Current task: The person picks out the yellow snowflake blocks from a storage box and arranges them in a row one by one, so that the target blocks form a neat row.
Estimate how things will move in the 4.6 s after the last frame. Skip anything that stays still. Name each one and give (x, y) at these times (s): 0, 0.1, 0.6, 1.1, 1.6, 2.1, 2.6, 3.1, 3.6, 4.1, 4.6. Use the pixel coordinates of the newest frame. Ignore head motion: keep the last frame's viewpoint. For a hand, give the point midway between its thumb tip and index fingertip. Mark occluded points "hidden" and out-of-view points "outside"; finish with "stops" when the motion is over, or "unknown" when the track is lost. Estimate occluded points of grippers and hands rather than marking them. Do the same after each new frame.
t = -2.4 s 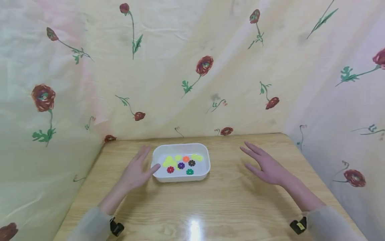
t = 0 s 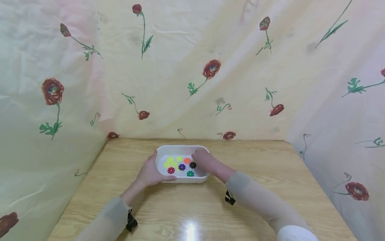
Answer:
yellow snowflake block: hidden hidden (201, 153) (219, 148) (222, 158) (218, 162) stops
right hand: (203, 161) (203, 161) (206, 156) (224, 149) (228, 159) (224, 164) (224, 165) (223, 160) (220, 148) (208, 142) (199, 149)

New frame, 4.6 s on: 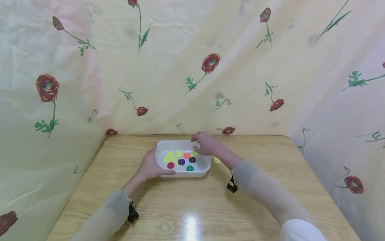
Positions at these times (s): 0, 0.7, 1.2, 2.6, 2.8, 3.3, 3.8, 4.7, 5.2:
yellow snowflake block: (195, 154) (195, 154) hidden (193, 154) (196, 148) (210, 142) (220, 145) (225, 156) (224, 159)
right hand: (199, 145) (199, 153) (199, 155) (200, 156) (201, 150) (215, 143) (225, 146) (230, 157) (230, 161)

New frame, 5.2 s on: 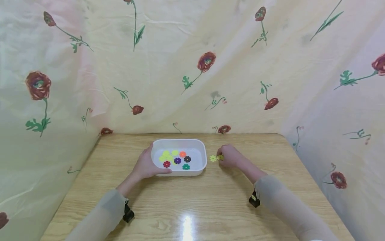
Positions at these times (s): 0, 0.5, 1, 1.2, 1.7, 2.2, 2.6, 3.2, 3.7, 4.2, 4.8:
right hand: (226, 159) (226, 159) (226, 158) (225, 151) (217, 143) (206, 143) (194, 144) (184, 148) (180, 153) (179, 156) (180, 156)

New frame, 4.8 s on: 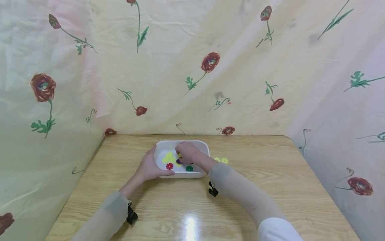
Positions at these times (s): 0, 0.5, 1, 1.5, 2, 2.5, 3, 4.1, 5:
yellow snowflake block: (180, 156) (183, 151) (194, 142) (206, 140) (218, 141) (225, 143) (230, 147) (233, 158) (232, 158)
right hand: (184, 158) (187, 154) (198, 145) (210, 142) (223, 143) (230, 145) (235, 148) (238, 160) (237, 159)

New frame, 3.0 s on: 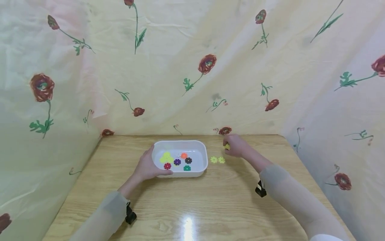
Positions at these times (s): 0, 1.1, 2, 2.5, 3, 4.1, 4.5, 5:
yellow snowflake block: (227, 147) (230, 158) (229, 157) (229, 161) stops
right hand: (231, 148) (235, 160) (234, 159) (221, 143) (204, 138) (174, 149) (171, 153) (171, 155)

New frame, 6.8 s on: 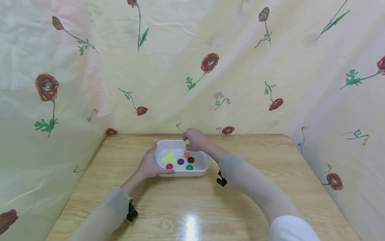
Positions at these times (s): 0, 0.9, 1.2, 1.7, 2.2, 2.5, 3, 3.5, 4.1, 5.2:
yellow snowflake block: (187, 142) (202, 139) (205, 140) (212, 142) (220, 143) (226, 144) (234, 150) (238, 155) (241, 159) hidden
right hand: (191, 144) (207, 141) (210, 141) (218, 143) (225, 144) (231, 146) (240, 151) (245, 156) (247, 161) (206, 143)

